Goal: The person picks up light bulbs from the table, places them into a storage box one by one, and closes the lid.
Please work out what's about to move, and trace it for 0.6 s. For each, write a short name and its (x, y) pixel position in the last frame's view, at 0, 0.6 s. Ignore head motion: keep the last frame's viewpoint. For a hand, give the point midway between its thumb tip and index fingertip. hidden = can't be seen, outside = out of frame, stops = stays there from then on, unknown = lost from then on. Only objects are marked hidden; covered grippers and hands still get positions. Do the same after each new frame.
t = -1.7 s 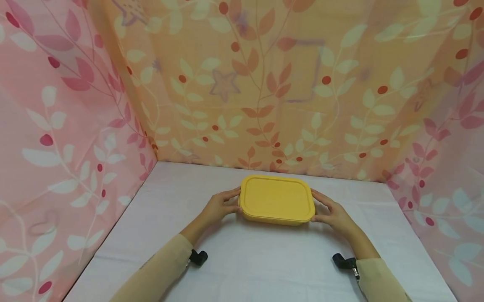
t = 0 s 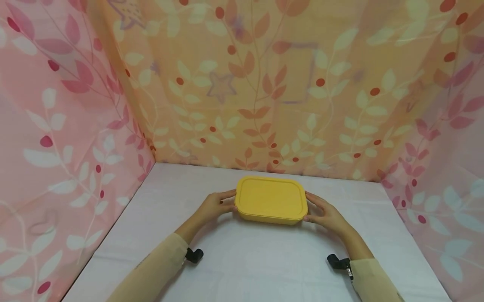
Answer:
left hand: (237, 200) (232, 209)

